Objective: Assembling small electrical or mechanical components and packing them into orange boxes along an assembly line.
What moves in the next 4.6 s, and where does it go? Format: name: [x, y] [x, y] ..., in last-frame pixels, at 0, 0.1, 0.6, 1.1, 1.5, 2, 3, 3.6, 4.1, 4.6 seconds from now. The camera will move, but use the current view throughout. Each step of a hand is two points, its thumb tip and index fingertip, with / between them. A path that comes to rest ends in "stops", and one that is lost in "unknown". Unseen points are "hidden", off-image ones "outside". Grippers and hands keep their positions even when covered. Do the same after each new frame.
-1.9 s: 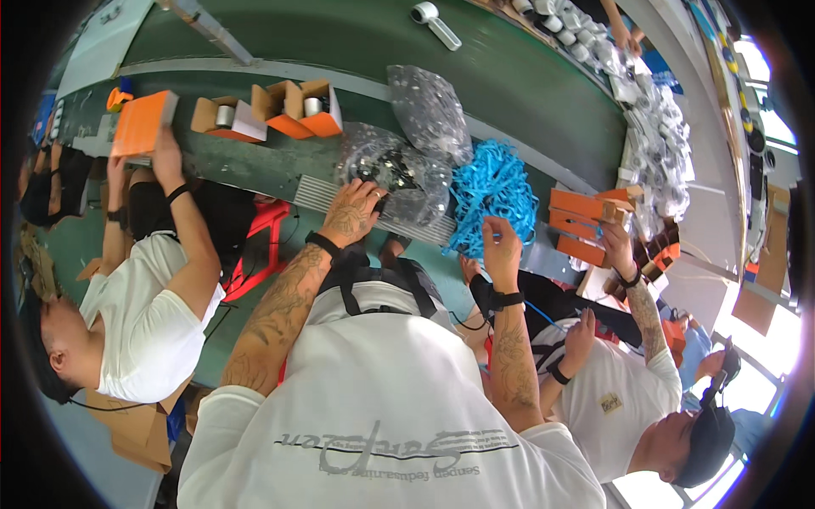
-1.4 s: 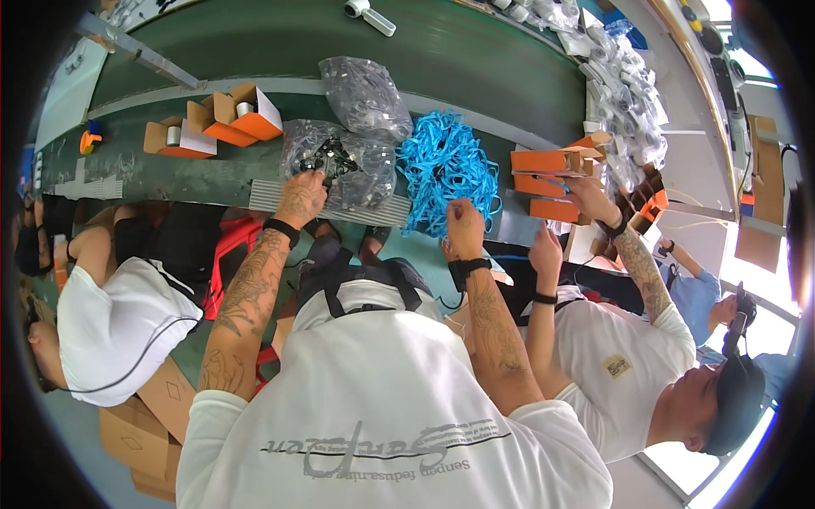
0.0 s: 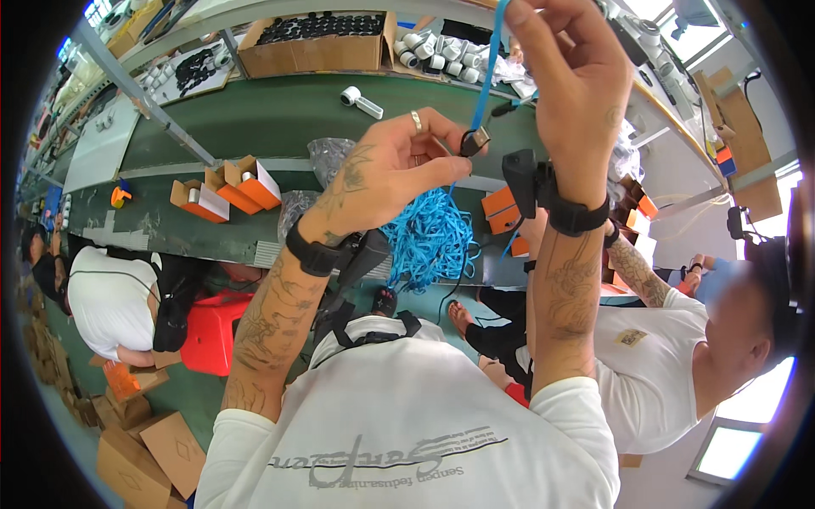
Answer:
short black USB cable: [474, 143] [470, 134] [437, 135] [382, 175] [404, 208] [377, 212] hidden hidden hidden hidden
blue lanyard: [488, 76] [527, 68] [446, 155] [387, 198] [396, 224] [372, 221] [262, 330] [226, 371] [212, 392] [247, 359]
left hand: [455, 164]/[457, 147] [455, 167]/[455, 150] [435, 170]/[436, 151] [378, 192]/[375, 182] [388, 232]/[398, 214] [363, 225]/[370, 214] [234, 349]/[230, 344] [207, 395]/[213, 390] [194, 405]/[195, 401] [242, 373]/[240, 371]
right hand: [524, 16]/[524, 10] [588, 19]/[585, 18] [462, 213]/[467, 164] [434, 203]/[422, 206] [406, 224]/[409, 231] [387, 229]/[385, 232] [248, 345]/[256, 346] [258, 372]/[265, 362] [223, 378]/[232, 374] [255, 349]/[260, 343]

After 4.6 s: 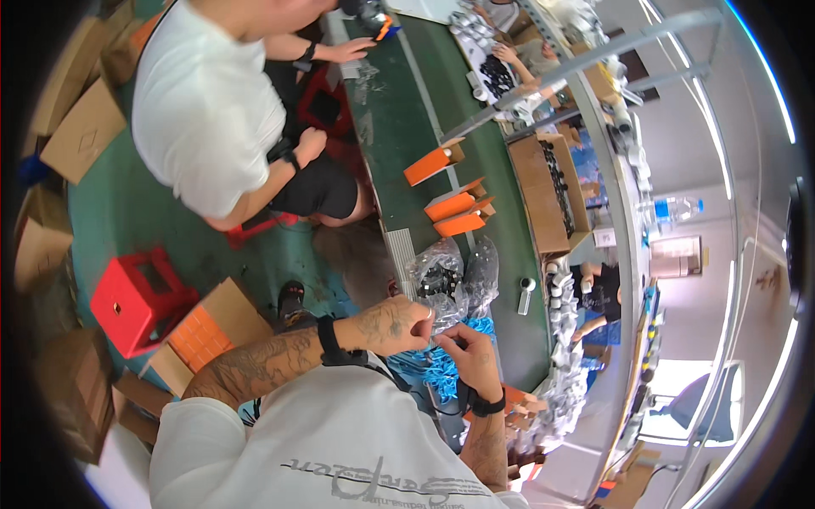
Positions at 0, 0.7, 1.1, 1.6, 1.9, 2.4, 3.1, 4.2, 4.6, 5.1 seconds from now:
open orange and white box: [510, 391] [510, 391] [510, 391] [510, 391] [510, 391] [510, 391] [510, 391] [522, 398] [513, 398] [538, 381]
short black USB cable: hidden hidden [499, 368] [526, 368] [523, 373] [540, 424] hidden hidden hidden hidden
blue lanyard: [433, 338] [475, 357] [495, 365] [522, 365] [523, 373] [538, 419] hidden hidden hidden hidden
left hand: [431, 346]/[425, 340] [467, 339]/[463, 335] [499, 365]/[498, 359] [520, 365]/[518, 362] [517, 369]/[517, 366] [501, 376]/[496, 378] [493, 376]/[488, 375] [521, 414]/[527, 407] [524, 407]/[522, 401] [552, 390]/[550, 384]
right hand: [444, 341]/[445, 339] [480, 358]/[482, 345] [500, 366]/[497, 362] [518, 380]/[519, 378] [526, 387]/[530, 373] [534, 426]/[539, 429] [527, 397]/[527, 397] [513, 434]/[517, 434] [504, 429]/[507, 428] [522, 428]/[532, 432]

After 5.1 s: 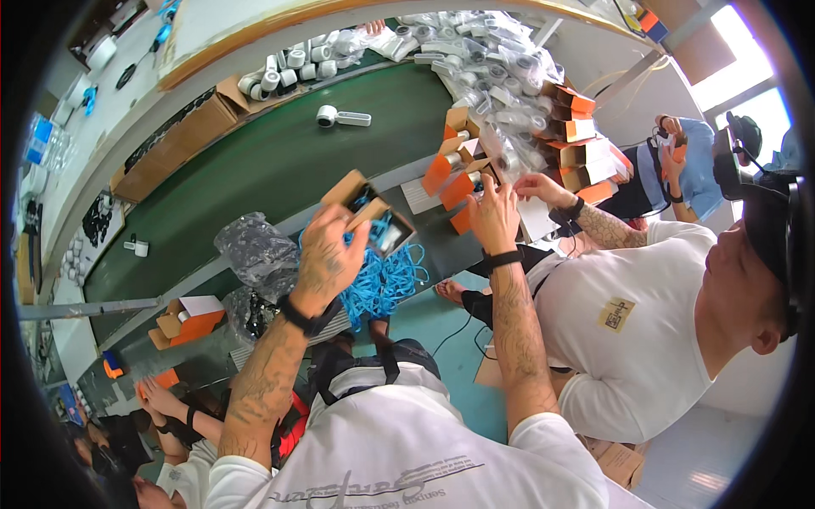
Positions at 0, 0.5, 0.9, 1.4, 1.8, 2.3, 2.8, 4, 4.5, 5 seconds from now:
open orange and white box: [371, 215] [286, 348] [219, 396] [211, 400] [179, 366] [181, 360] stops
pair of open orange boxes: [470, 195] [471, 182] [380, 242] [204, 292] [194, 319] stops
short black USB cable: hidden hidden hidden hidden hidden hidden hidden [282, 365] [270, 342] [284, 350]
blue lanyard: hidden hidden hidden hidden hidden hidden hidden hidden [331, 252] [291, 290]
left hand: [371, 228]/[360, 227] [260, 370]/[254, 368] [197, 423]/[198, 425] [183, 429]/[181, 428] [161, 390]/[162, 392] [158, 376]/[153, 375] [193, 371]/[192, 368] [287, 371]/[283, 368] [276, 354]/[274, 345] [284, 371]/[288, 344]
right hand: [479, 202]/[492, 181] [483, 192]/[487, 193] [324, 274]/[335, 264] [163, 332]/[164, 326] [164, 349]/[161, 341] [164, 350]/[148, 336] [264, 317]/[261, 302] [375, 274]/[377, 273] [330, 207]/[332, 203] [368, 192]/[354, 195]

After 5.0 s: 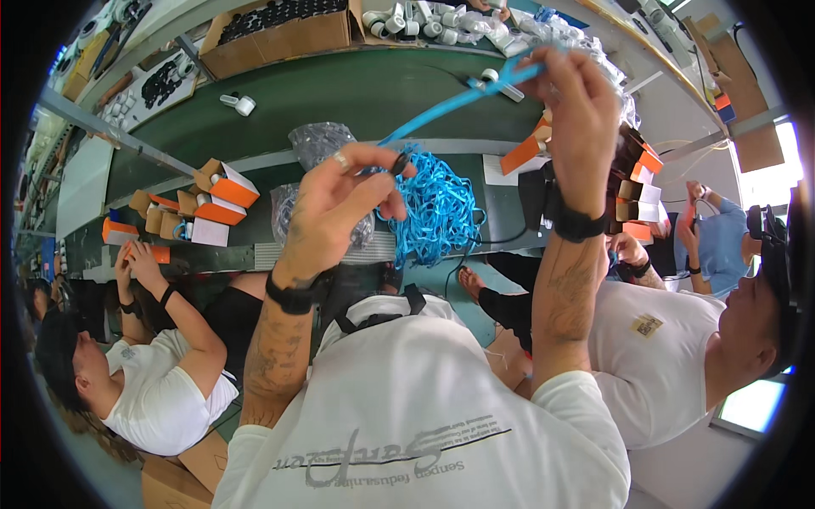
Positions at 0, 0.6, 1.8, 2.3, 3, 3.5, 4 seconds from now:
short black USB cable: [399, 164] [368, 199] [346, 207] hidden hidden hidden [361, 275]
blue lanyard: [452, 103] [389, 170] [350, 212] [355, 228] [362, 247] [365, 255] [368, 263]
left hand: [388, 183]/[402, 164] [354, 213]/[364, 196] [349, 219]/[352, 206] [348, 250]/[347, 249] [345, 247]/[349, 246] [363, 260]/[360, 255] [359, 256]/[359, 250]
right hand: [548, 62]/[528, 67] [403, 179]/[392, 179] [363, 216]/[367, 205] [367, 222]/[368, 220] [373, 254]/[369, 254] [389, 257]/[392, 261] [384, 269]/[383, 271]

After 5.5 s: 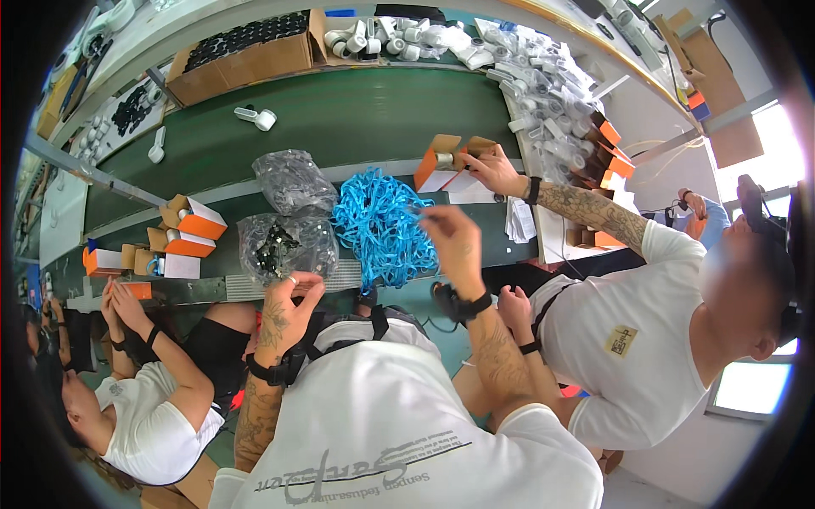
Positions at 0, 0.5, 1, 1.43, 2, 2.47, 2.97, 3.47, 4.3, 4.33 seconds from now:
open orange box: [442, 165] [439, 163] [452, 159] [448, 163] [201, 247] [165, 275] [194, 279] stops
left hand: [324, 289]/[323, 285] [332, 303]/[327, 296] [337, 304]/[332, 297] [333, 309]/[327, 301] [253, 348]/[250, 345] [223, 378]/[223, 374] [250, 357]/[249, 351] [295, 386]/[290, 381] [398, 330]/[393, 311] [405, 327]/[399, 316]
right hand: [427, 227]/[428, 218] [448, 170]/[444, 166] [454, 168]/[464, 157] [479, 158]/[482, 162] [221, 222]/[225, 215] [172, 284]/[175, 272] [346, 338]/[350, 338] [387, 297]/[403, 279] [414, 270]/[405, 273] [418, 266]/[408, 268]

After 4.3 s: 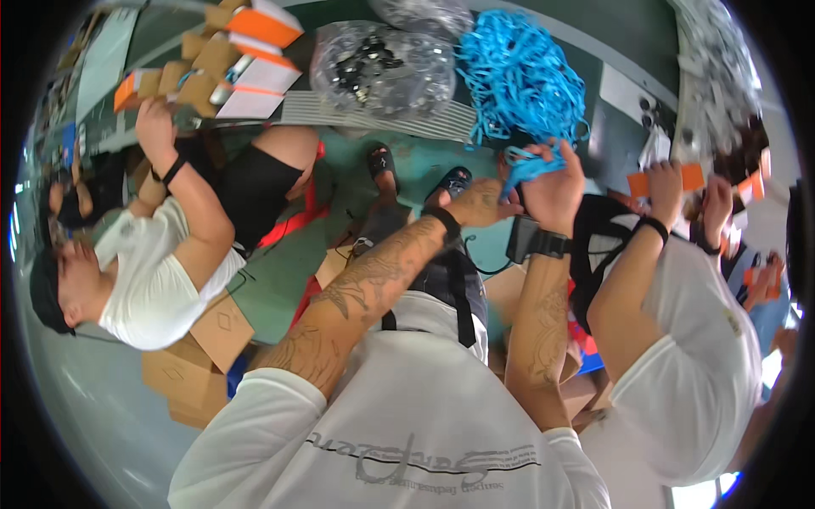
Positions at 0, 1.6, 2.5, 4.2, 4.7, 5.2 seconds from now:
left hand: [516, 213]/[511, 195] [451, 166]/[448, 156] [293, 202]/[296, 194] [273, 118]/[279, 107] unknown
right hand: [571, 148]/[558, 144] [561, 101]/[571, 104] unknown

